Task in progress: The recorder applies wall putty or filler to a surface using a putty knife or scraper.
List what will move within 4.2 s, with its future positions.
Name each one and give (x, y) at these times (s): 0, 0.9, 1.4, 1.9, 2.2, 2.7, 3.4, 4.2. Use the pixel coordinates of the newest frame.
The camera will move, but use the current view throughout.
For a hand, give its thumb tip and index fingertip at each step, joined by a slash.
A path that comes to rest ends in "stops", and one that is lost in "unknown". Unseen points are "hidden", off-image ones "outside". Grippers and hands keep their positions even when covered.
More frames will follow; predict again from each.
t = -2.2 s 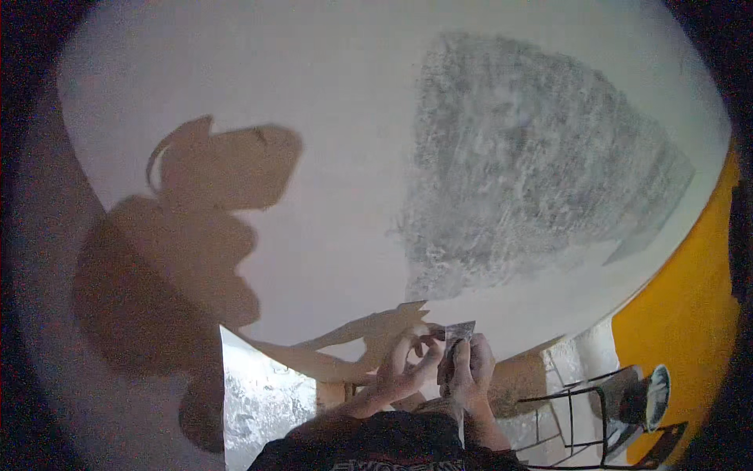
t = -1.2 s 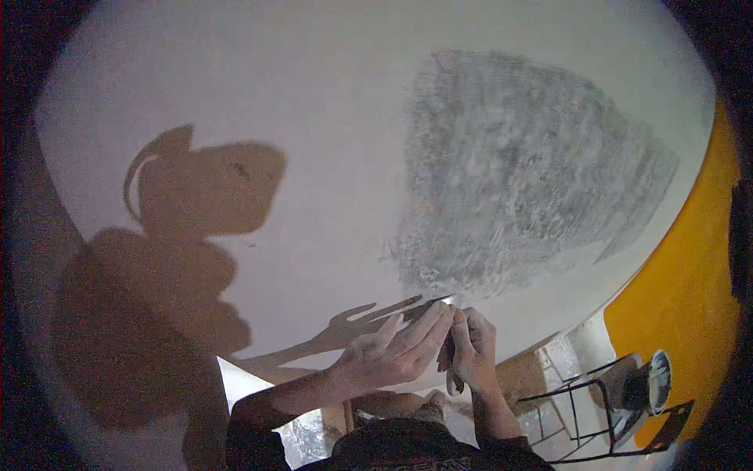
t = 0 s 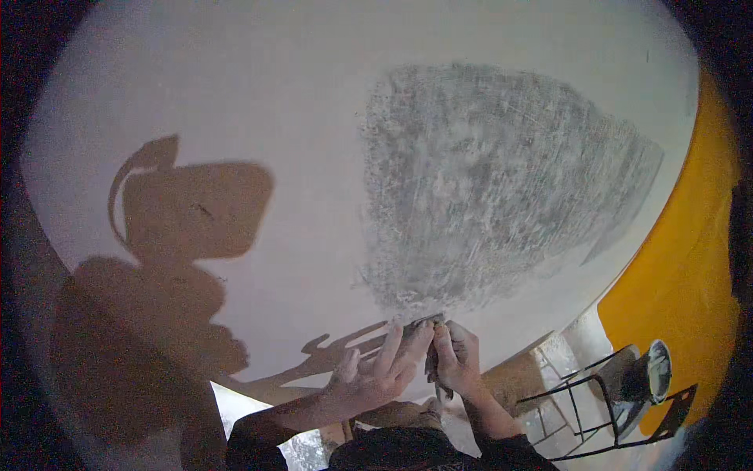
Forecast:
metal putty knife: (433, 353) (434, 347) (436, 347) (426, 349) (418, 348) (419, 345) (425, 342) (459, 350)
left hand: (410, 361)/(423, 333) (405, 362)/(425, 335) (399, 364)/(425, 338) (394, 367)/(412, 340) (383, 369)/(401, 339) (389, 369)/(402, 343) (395, 373)/(408, 343) (441, 408)/(436, 389)
right hand: (440, 326)/(434, 344) (443, 319)/(437, 335) (438, 326)/(433, 346) (426, 326)/(424, 347) (417, 325)/(414, 344) (423, 324)/(418, 341) (425, 320)/(420, 334) (478, 327)/(457, 337)

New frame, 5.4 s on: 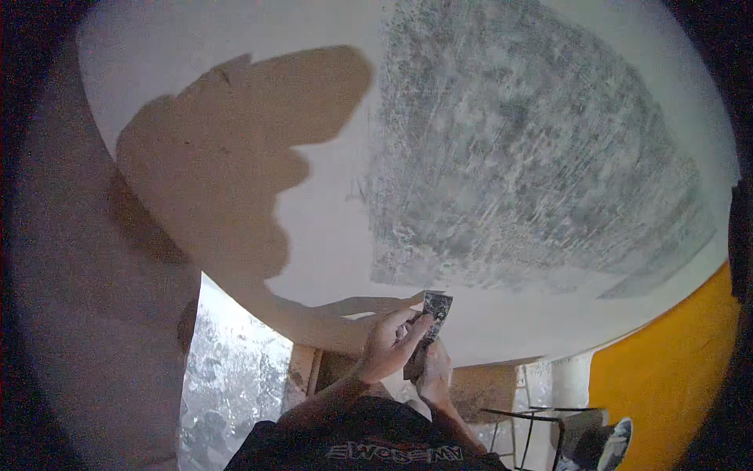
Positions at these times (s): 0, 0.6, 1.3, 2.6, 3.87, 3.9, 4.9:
metal putty knife: (429, 327) (411, 321) (426, 322) (461, 322) (448, 319) stops
left hand: (425, 322)/(424, 323) (400, 317)/(396, 327) (411, 312)/(415, 322) (452, 314)/(447, 327) (428, 307)/(431, 323) (423, 307)/(427, 323) (420, 304)/(424, 326)
right hand: (424, 349)/(417, 337) (427, 347)/(431, 325) (442, 351)/(442, 326) (470, 354)/(474, 330) (476, 349)/(469, 328) (473, 349)/(465, 329) (469, 345)/(465, 328)

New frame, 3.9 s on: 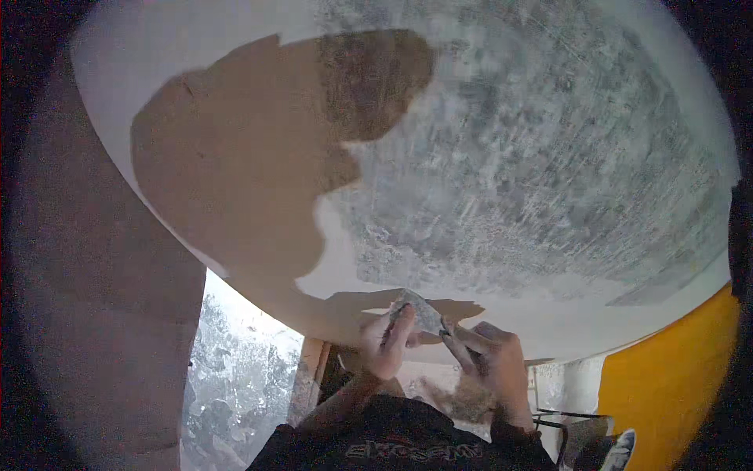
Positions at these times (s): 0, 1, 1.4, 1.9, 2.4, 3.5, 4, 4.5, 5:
metal putty knife: (435, 323) (435, 323) (448, 325) (454, 325) (465, 322) (485, 325) (480, 325) (457, 321) (467, 337)
left hand: (411, 310)/(417, 325) (408, 307)/(413, 328) (419, 310)/(422, 331) (427, 310)/(432, 329) (439, 313)/(441, 334) (463, 317)/(467, 340) (456, 315)/(459, 340) (429, 311)/(432, 332) (463, 332)/(454, 332)
right hand: (464, 355)/(456, 334) (459, 351)/(456, 333) (469, 356)/(465, 330) (476, 359)/(473, 331) (482, 345)/(484, 327) (507, 346)/(507, 326) (502, 346)/(501, 325) (480, 340)/(481, 322) (462, 360)/(472, 335)

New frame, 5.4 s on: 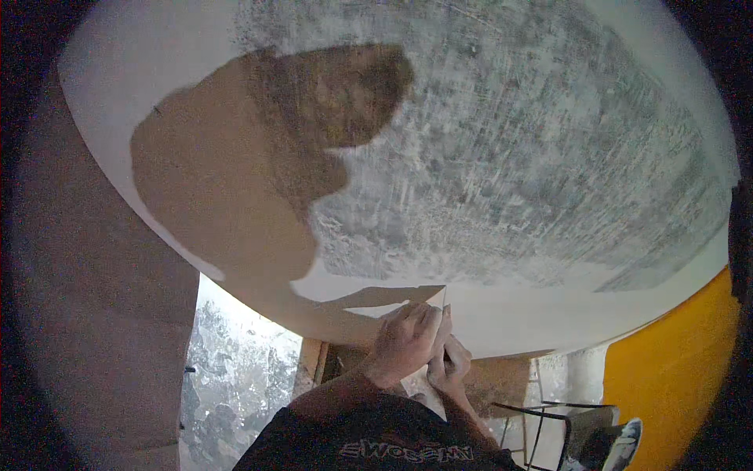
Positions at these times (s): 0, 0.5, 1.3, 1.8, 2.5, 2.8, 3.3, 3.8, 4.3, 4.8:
metal putty knife: (446, 318) (458, 298) (449, 338) (418, 331) (418, 343) (386, 333) (400, 319) (408, 316) (407, 307) (410, 313)
left hand: (437, 326)/(432, 319) (447, 318)/(443, 306) (452, 346)/(439, 344) (412, 328)/(395, 334) (415, 323)/(400, 331) (379, 315)/(364, 327) (391, 307)/(385, 315) (400, 308)/(392, 317) (398, 293)/(395, 309) (402, 299)/(403, 308)
right hand: (437, 343)/(435, 341) (432, 332)/(435, 322) (439, 354)/(440, 349) (407, 355)/(403, 349) (405, 363)/(409, 353) (390, 349)/(385, 344) (401, 322)/(396, 334) (412, 305)/(410, 305) (415, 297)/(418, 303) (420, 299)/(420, 306)

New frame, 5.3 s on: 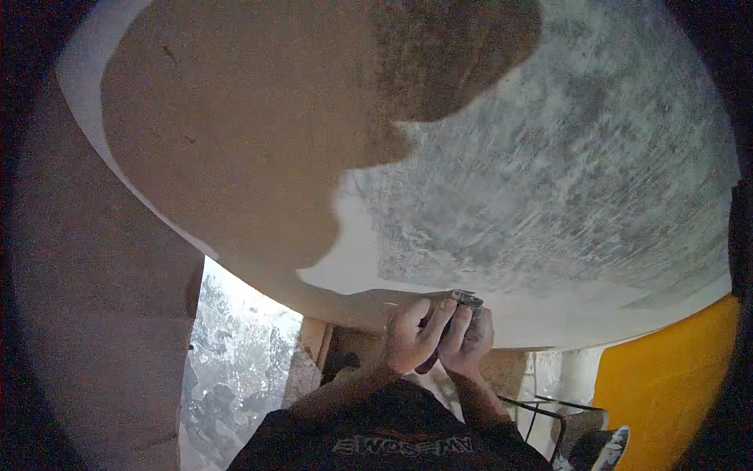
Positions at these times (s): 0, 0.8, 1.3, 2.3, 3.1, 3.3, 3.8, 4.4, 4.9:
left hand: (449, 303)/(432, 324) (460, 303)/(450, 316) (462, 304)/(446, 324) (451, 320)/(439, 326) (435, 336)/(432, 335) (438, 343)/(428, 325) (420, 347)/(419, 321) (421, 301)/(436, 277) (419, 300)/(431, 278)
right hand: (467, 309)/(464, 309) (472, 308)/(469, 312) (477, 309)/(474, 311) (479, 303)/(473, 313) (473, 306)/(468, 318) (478, 303)/(475, 311) (475, 303)/(470, 310) (482, 304)/(474, 314) (468, 300)/(466, 304)

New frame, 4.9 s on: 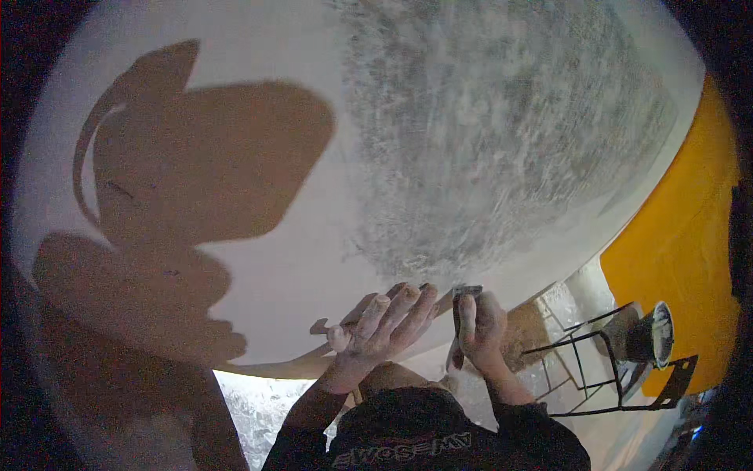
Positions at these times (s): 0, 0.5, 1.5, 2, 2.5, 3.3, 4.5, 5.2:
metal putty knife: (459, 318) (474, 295) (428, 333) (405, 364) (453, 336) (443, 366) (446, 356) (427, 362)
left hand: (425, 311)/(427, 288) (428, 312)/(434, 288) (441, 362)/(428, 344) (450, 393)/(442, 368) (475, 408)/(462, 386) (490, 407)/(480, 388) (476, 390)/(468, 376) (468, 390)/(457, 377)
right hand: (466, 288)/(466, 292) (480, 284)/(477, 291) (438, 349)/(439, 339) (410, 446)/(394, 400) (380, 462)/(370, 439) (399, 445)/(393, 423) (576, 345)/(576, 331) (659, 293)/(672, 260)

